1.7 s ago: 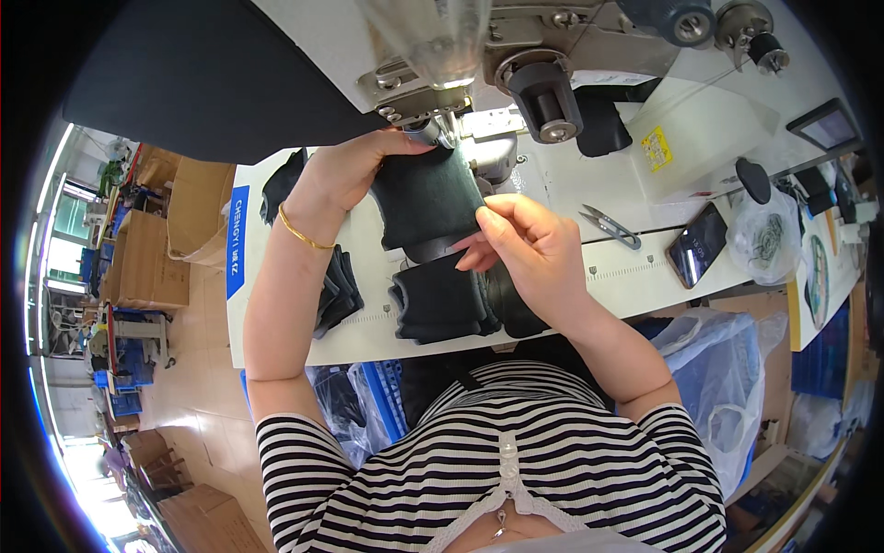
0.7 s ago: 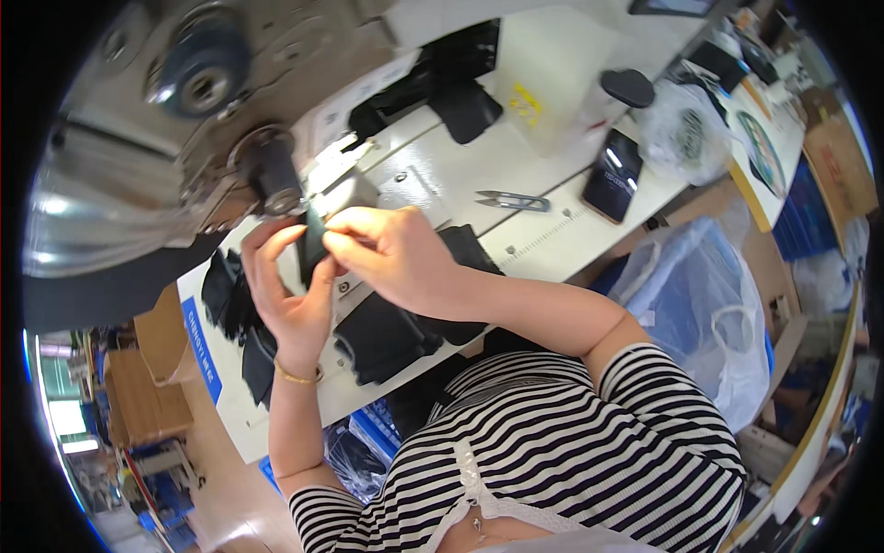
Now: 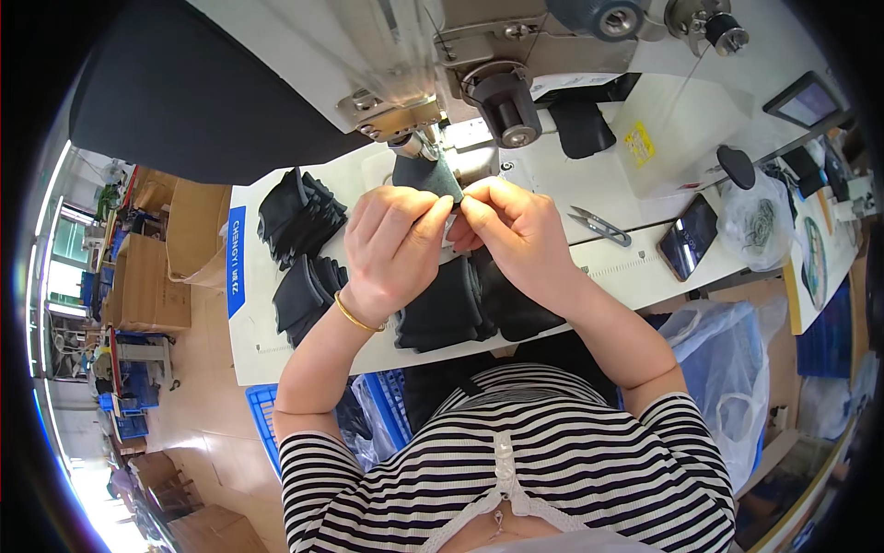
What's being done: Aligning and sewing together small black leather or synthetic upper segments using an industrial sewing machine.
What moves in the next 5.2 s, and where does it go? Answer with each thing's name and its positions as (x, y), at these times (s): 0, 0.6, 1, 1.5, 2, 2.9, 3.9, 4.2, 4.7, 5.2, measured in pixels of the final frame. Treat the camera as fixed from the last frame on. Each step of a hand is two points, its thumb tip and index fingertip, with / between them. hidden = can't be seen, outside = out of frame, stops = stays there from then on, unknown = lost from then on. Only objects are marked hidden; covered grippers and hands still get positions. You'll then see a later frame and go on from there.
black fabric upper segment: (425, 178) (409, 174) (420, 177) (416, 167) (401, 156) (407, 164) (337, 189) (298, 295) stops
black fabric upper segment: (437, 308) (437, 308) (437, 308) (437, 308) (437, 308) (437, 308) (437, 308) (437, 308) (450, 303) (468, 299)
black leather piece: (517, 304) (517, 304) (517, 304) (517, 304) (517, 304) (517, 304) (518, 278) (526, 279) (545, 278) (484, 252)
left hand: (435, 212)/(445, 201) (436, 218)/(449, 206) (425, 217)/(441, 202) (416, 217)/(428, 184) (417, 191)/(425, 165) (419, 172)/(423, 156) (324, 212)/(330, 175) (304, 321)/(294, 290) (459, 282)/(448, 260) (462, 268)/(454, 258)
right hand: (467, 204)/(461, 216) (467, 202)/(465, 221) (465, 202)/(460, 223) (458, 184)/(444, 205) (473, 200)/(460, 218) unknown

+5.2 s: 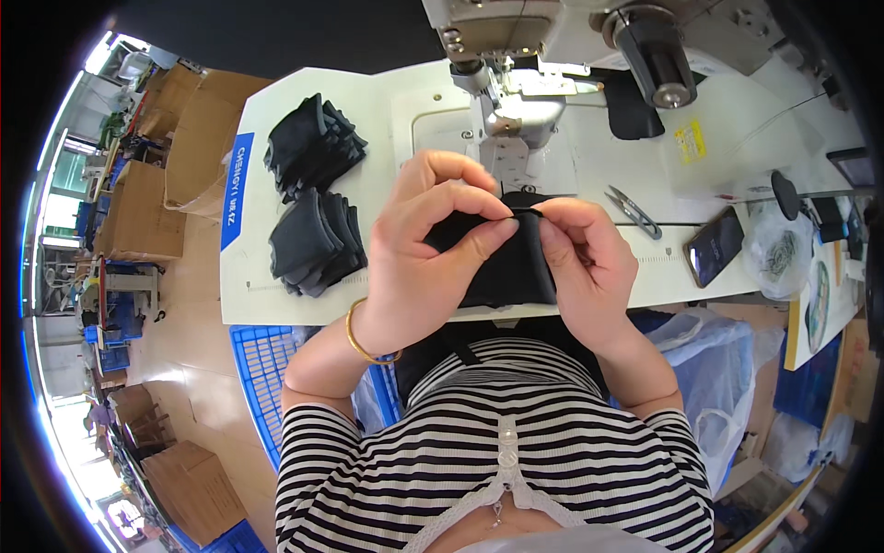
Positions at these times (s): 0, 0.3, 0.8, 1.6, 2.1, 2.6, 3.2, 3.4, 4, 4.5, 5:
black fabric upper segment: (500, 263) (496, 261) (491, 260) (471, 217) (465, 173) (465, 168) (458, 167) (456, 160) (450, 143) (464, 130) (481, 119)
left hand: (500, 227)/(496, 215) (502, 227)/(492, 220) (493, 221)/(490, 203) (449, 161)/(448, 149) (473, 111)/(475, 105) (474, 102)/(471, 99) (469, 102)/(472, 90) (470, 105)/(461, 95) (449, 76)/(451, 46) (472, 137)/(456, 93) (475, 152)/(483, 126)
right hand: (539, 229)/(535, 213) (537, 227)/(527, 213) (522, 221)/(520, 206) (530, 230)/(526, 222) (533, 194)/(515, 196) (534, 185)/(514, 192) (530, 192)/(510, 195) (523, 196)/(503, 196) (518, 161)/(498, 165) (506, 142)/(490, 140) (516, 157)/(507, 152)

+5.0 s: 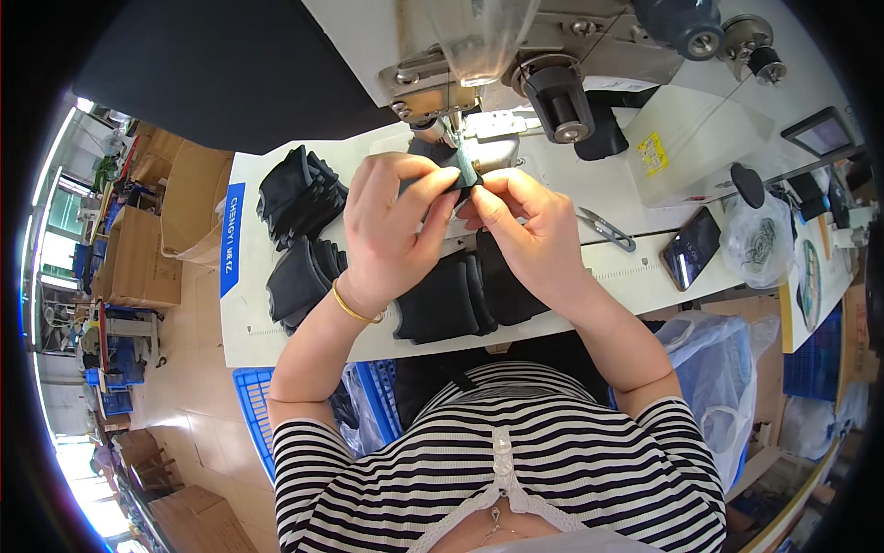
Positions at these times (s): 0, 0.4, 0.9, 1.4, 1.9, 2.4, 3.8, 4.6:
black fabric upper segment: (445, 166) (433, 158) (437, 160) (437, 154) (429, 145) (427, 145) (293, 275) (287, 275)
black fabric upper segment: (435, 301) (435, 301) (435, 301) (435, 301) (435, 301) (435, 301) (435, 301) (451, 309)
black leather piece: (508, 288) (508, 288) (508, 288) (508, 288) (508, 288) (508, 288) (511, 268) (540, 244)
left hand: (444, 195)/(448, 172) (440, 213)/(456, 185) (442, 204)/(460, 185) (429, 190)/(450, 175) (424, 185)/(441, 154) (430, 164)/(439, 143) (301, 306)/(287, 267) (458, 287)/(460, 276)
right hand: (480, 197)/(473, 192) (478, 195)/(468, 207) (479, 192)/(471, 212) (472, 178)/(457, 200) (476, 193)/(462, 207) (477, 204)/(464, 216) (544, 261)/(558, 242) (585, 240)/(589, 225)

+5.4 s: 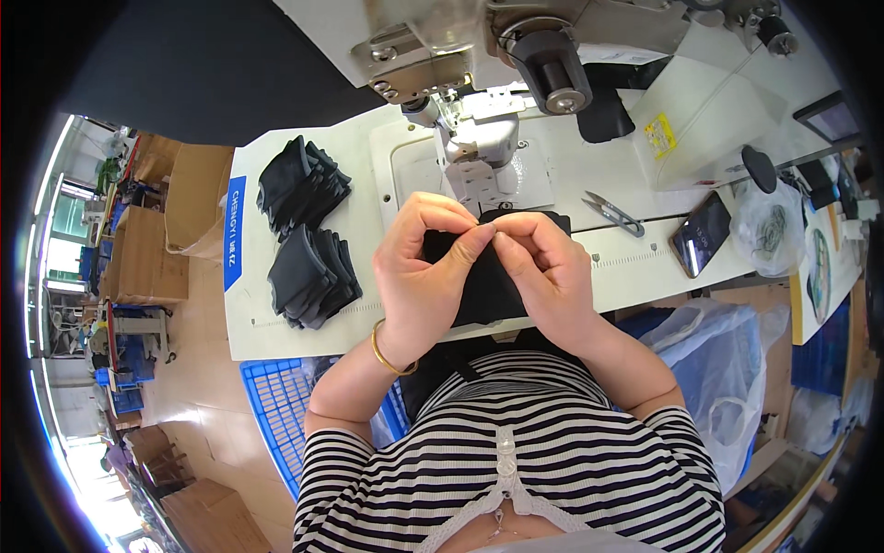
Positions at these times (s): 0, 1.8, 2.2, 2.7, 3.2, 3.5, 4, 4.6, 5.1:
black fabric upper segment: (479, 281) (446, 225) (441, 199) (442, 193) (436, 192) (433, 193) (429, 187) (419, 168) (444, 159)
left hand: (485, 230)/(471, 227) (432, 168)/(433, 156) (434, 142)/(435, 133) (434, 138)/(435, 130) (427, 129)/(427, 117) (434, 132)/(431, 122) (431, 129)/(433, 110) (408, 98)/(409, 67) (453, 179)/(431, 137)
right hand: (500, 241)/(491, 234) (498, 218)/(487, 221) (496, 198)/(482, 201) (496, 188)/(483, 195) (493, 184)/(478, 185) (496, 201)/(477, 200) (492, 205)/(474, 207) (474, 176)/(456, 181) (469, 176)/(460, 169)

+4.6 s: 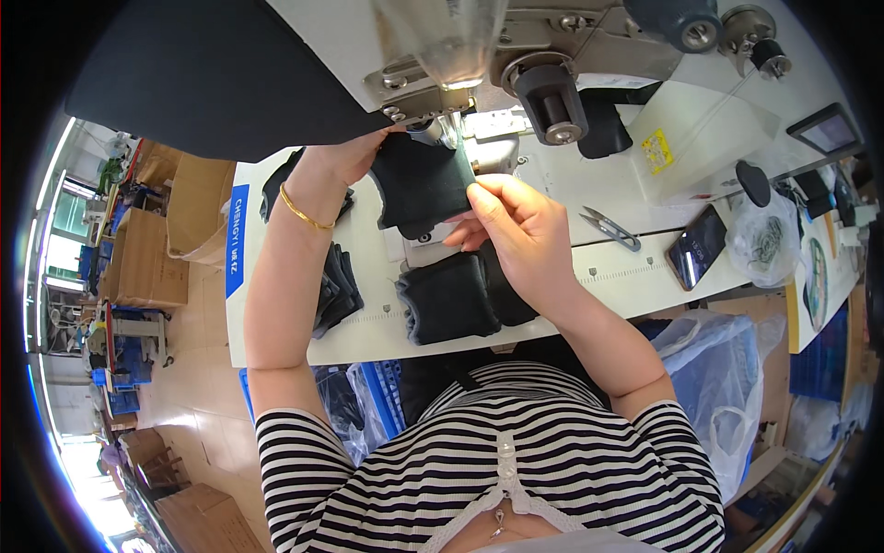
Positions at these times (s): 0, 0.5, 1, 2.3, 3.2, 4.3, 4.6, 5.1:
black fabric upper segment: (421, 184) (448, 173) (447, 161) (441, 158) (430, 147) (392, 244) (406, 298) (409, 307)
left hand: (412, 114)/(413, 83) (454, 195)/(434, 154) (444, 197)/(460, 181) (431, 210)/(447, 175) (431, 166)/(438, 145) (362, 237)/(369, 231) (380, 290)/(400, 283) (389, 300)/(410, 296)
right hand: (475, 193)/(457, 197) (471, 193)/(462, 186) (478, 193)/(469, 200) (472, 181)/(467, 203) (477, 202)/(463, 212) (492, 247)/(487, 241) (454, 275)/(449, 264) (460, 266)/(451, 267)

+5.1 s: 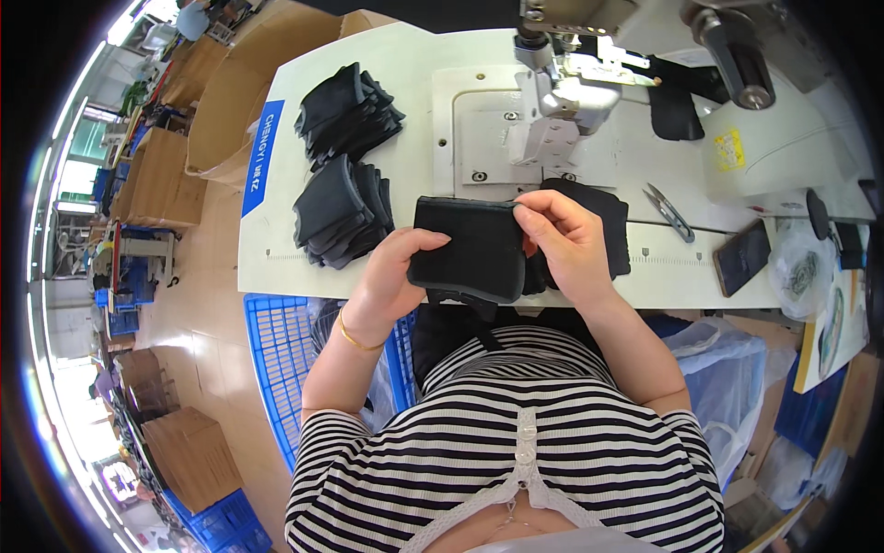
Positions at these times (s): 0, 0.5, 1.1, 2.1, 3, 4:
black fabric upper segment: (470, 247) (342, 204) stops
black fabric upper segment: (522, 250) (522, 250) (514, 251) (640, 270) (658, 252) (608, 185)
black leather piece: (599, 225) (572, 234) (574, 236) hidden hidden hidden
left hand: (431, 238)/(456, 238) (361, 235)/(335, 191) (509, 230)/(510, 212) (535, 238)/(526, 226) (527, 206)/(530, 190) (511, 140)/(510, 126)
right hand: (521, 214)/(509, 214) (588, 217)/(592, 199) (608, 224)/(619, 211) (570, 242)/(565, 225) (567, 239)/(570, 222) (569, 221)/(565, 212)

